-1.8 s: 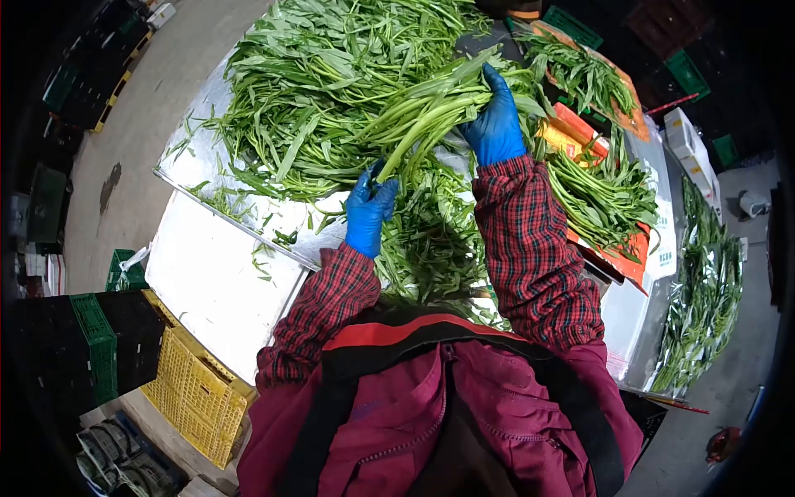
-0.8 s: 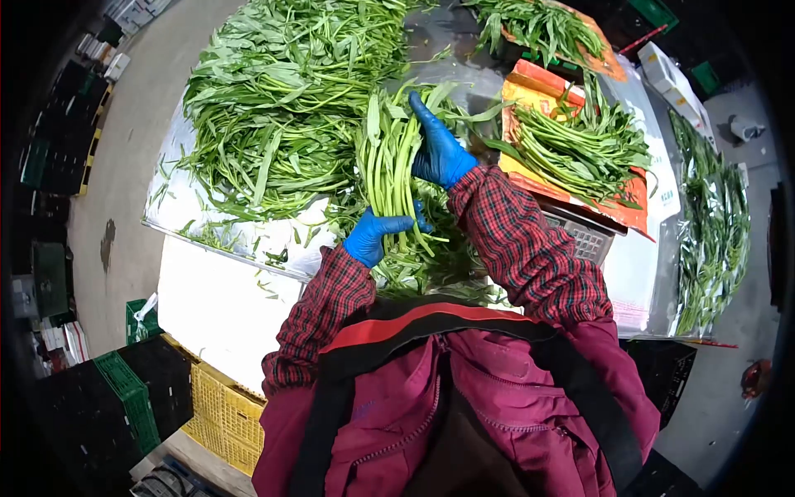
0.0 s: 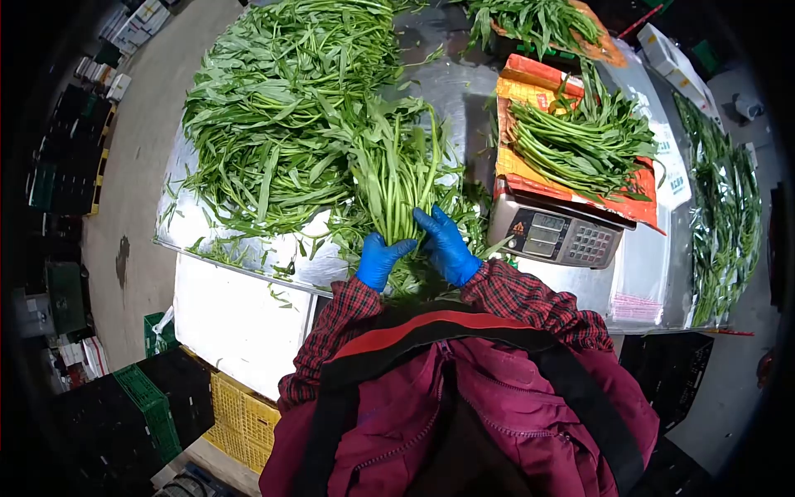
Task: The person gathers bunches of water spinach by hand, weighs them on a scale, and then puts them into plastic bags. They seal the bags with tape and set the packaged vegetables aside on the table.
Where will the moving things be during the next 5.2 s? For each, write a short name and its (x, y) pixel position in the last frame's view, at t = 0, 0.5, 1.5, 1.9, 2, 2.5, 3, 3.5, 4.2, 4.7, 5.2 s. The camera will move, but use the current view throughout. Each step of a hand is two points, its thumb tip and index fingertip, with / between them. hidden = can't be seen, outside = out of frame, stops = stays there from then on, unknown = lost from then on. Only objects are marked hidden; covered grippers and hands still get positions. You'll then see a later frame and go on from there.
large bunch of water spinach: (397, 171) (399, 148) (376, 106) outside outside (590, 147) (581, 139) stops
left hand: (413, 241)/(408, 223) (401, 231)/(394, 217) (369, 216)/(364, 189) (431, 43)/(424, 13) (545, 12)/outside (544, 145)/(561, 125) (480, 91)/(482, 77) (520, 102)/(512, 80) (498, 95)/(495, 93) (405, 132)/(399, 129) (267, 209)/(256, 197)
right hand: (416, 215)/(412, 204) (421, 216)/(425, 196) (428, 234)/(411, 214) (478, 271)/(466, 258) (486, 272)/(474, 259) (512, 263)/(500, 246) (650, 229)/(647, 216) (577, 165)/(592, 114) (562, 160)/(565, 128) (559, 162)/(560, 129) (572, 150)/(575, 136)

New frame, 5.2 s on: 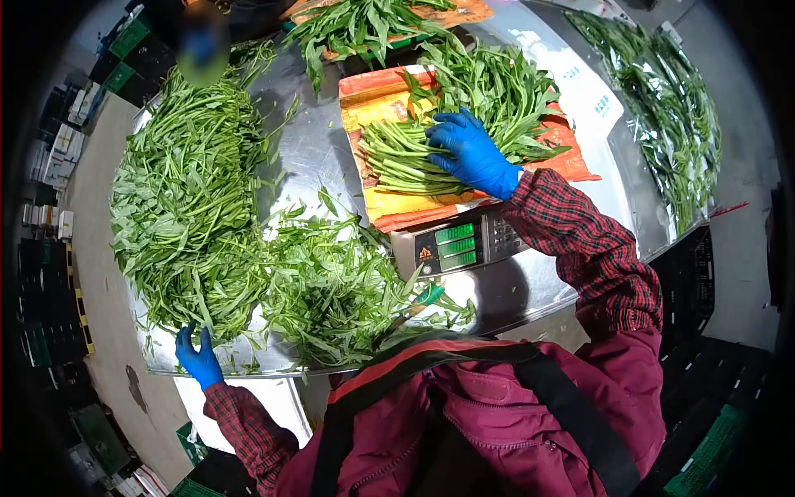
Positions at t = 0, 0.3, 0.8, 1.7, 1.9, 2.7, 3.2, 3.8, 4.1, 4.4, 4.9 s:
small handful of water spinach: hidden (434, 115) (436, 122) (426, 135) (426, 139) (445, 128) (438, 120) (528, 95) (524, 89) (511, 86) (556, 86)
left hand: (203, 335)/(191, 328) (342, 203)/(343, 194) (395, 162)/(387, 151) (356, 143)/(365, 147) (319, 137)/(322, 135) (392, 131)/(391, 127) (332, 107)/(333, 103) (199, 399)/(200, 398) (303, 217)/(295, 195) (475, 79)/(474, 75) (463, 169)/(443, 127)
right hand: (435, 157)/(432, 140) (433, 130)/(437, 119) (432, 137)/(435, 124) (435, 154)/(434, 135) (435, 157)/(433, 138) (441, 150)/(448, 131) (442, 146)/(447, 126) (542, 59)/(531, 54) (538, 63)/(527, 58) (515, 79)/(505, 67) (608, 63)/(604, 61)

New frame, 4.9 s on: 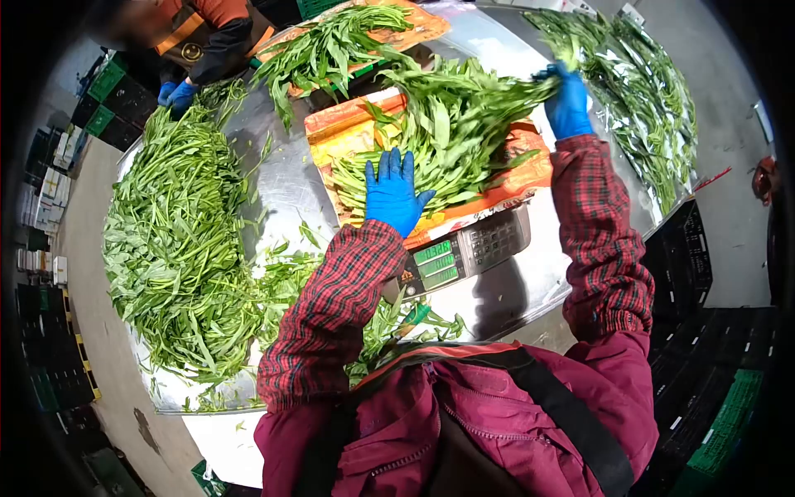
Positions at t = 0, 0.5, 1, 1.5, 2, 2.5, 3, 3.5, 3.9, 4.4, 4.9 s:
large bunch of water spinach: (429, 152) (424, 155) (424, 155) (424, 155) (424, 155) (452, 147) (443, 180) (447, 176) (459, 175) (460, 138) (440, 135)
small handful of water spinach: (515, 93) (483, 103) (296, 103) (139, 132) (283, 177) stops
orange printed wrapping sack: (422, 168) (422, 168) (422, 168) (422, 168) (422, 168) (446, 198) (444, 196) (441, 197) (449, 199) (458, 167) (447, 160)
left hand: (431, 190)/(407, 152) (400, 112)/(398, 73) (285, 224)/(279, 188) (170, 172)/(168, 168) (320, 223)/(301, 204) (427, 203)/(412, 198) (423, 208)/(406, 202) (427, 197)/(409, 190) (425, 199)/(408, 199) (413, 150)/(400, 161) (406, 140)/(400, 150)
right hand: (563, 61)/(559, 60) (569, 100)/(564, 77) (271, 223)/(274, 201) (288, 133)/(259, 116) (408, 153)/(394, 138) (441, 197)/(425, 191) (414, 150)/(416, 143) (460, 149)/(460, 140) (492, 144)/(497, 145) (502, 115)/(489, 101) (508, 147)/(484, 117)

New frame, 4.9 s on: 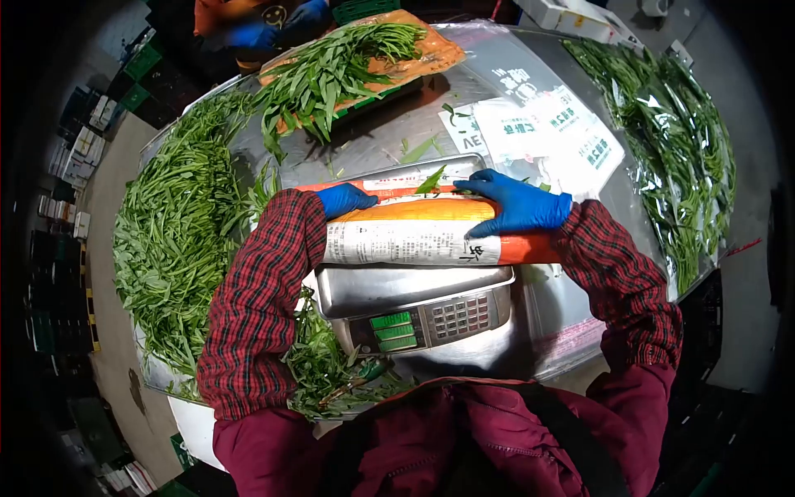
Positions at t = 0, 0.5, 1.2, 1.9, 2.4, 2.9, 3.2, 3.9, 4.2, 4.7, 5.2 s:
large bunch of water spinach: (432, 186) (453, 186) (453, 238) hidden hidden hidden hidden hidden hidden (573, 267) (576, 218)
orange printed wrapping sack: (420, 227) (419, 230) (416, 259) (555, 357) (617, 342) (607, 339) (572, 364) (585, 321) (572, 300) (560, 289) (560, 230)
clear plastic bag: hidden hidden hidden (580, 272) (580, 272) (569, 283) (582, 284) (598, 290) (597, 293) (576, 286) (573, 269)
left hand: (376, 201)/(374, 207) (399, 186)/(389, 169) (412, 313)/(404, 276) (507, 345)/(512, 334) (567, 324)/(566, 312) (569, 316)/(567, 311) (573, 282)/(574, 277) (601, 313)/(604, 308) (600, 326)/(599, 295) (561, 326)/(575, 327) (575, 333)/(578, 331)
right hand: (475, 235)/(460, 188) (462, 243)/(453, 200) (458, 300)/(423, 229) (559, 419)/(583, 393) (627, 385)/(643, 365) (623, 391)/(637, 371) (598, 421)/(609, 399) (610, 374)/(621, 353) (600, 343)/(612, 321) (579, 363)/(593, 333) (586, 302)/(602, 272)

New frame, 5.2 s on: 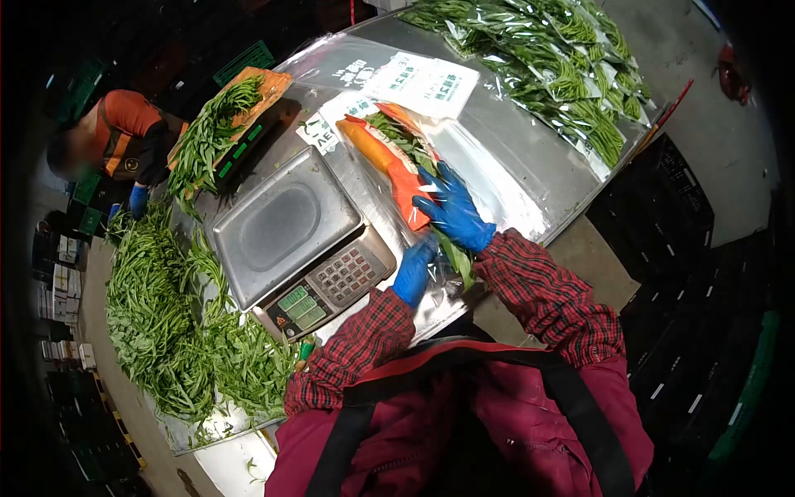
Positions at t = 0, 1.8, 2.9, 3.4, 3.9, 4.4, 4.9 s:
large bunch of water spinach: (410, 147) (408, 97) (442, 40) (525, 199) (525, 215) (535, 225) (528, 234)
orange printed wrapping sack: (397, 164) (389, 54) (209, 217) (277, 221) stops
clear plastic bag: (410, 186) (402, 83) (452, 59) (522, 209) (523, 233) (532, 252) (528, 255)
left hand: (431, 238)/(444, 237) outside (244, 332)/(237, 324) (170, 322)/(159, 314) (489, 292)/(486, 292) (514, 335)/(516, 330) (549, 340)/(551, 335)
right hand: (420, 204)/(427, 172) (463, 88)/(454, 37) (510, 14)/outside (581, 257)/(579, 248) (562, 308)/(556, 310) (555, 328)/(551, 329) (560, 329)/(556, 331)

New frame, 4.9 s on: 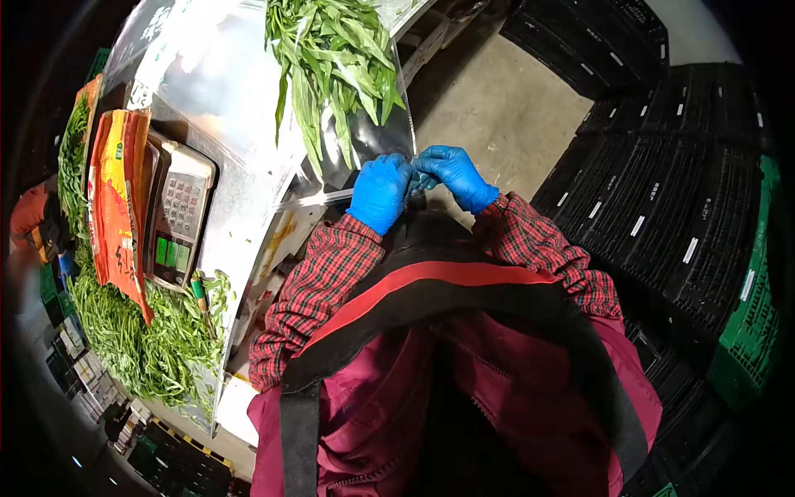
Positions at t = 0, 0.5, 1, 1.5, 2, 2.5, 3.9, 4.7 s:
large bunch of water spinach: (330, 60) (339, 47) (335, 39) (334, 35) (335, 39) (339, 63) (338, 42) (336, 54)
clear plastic bag: (338, 84) (346, 71) (339, 56) (334, 42) (338, 61) (340, 90) (345, 65) (340, 72)
left hand: (409, 181)/(407, 173) (258, 312)/(251, 307) (295, 182)/(308, 166) (285, 139)/(285, 144) (299, 220)/(280, 199) (345, 188)/(356, 176) (368, 80)/(367, 86) (387, 94)/(396, 99)
right hand: (419, 161)/(415, 165) (445, 145)/(440, 150) (424, 142)/(401, 128) (419, 83)/(412, 93) (445, 154)/(419, 131) (393, 154)/(368, 130) (402, 158)/(403, 145) (337, 50)/(316, 52)

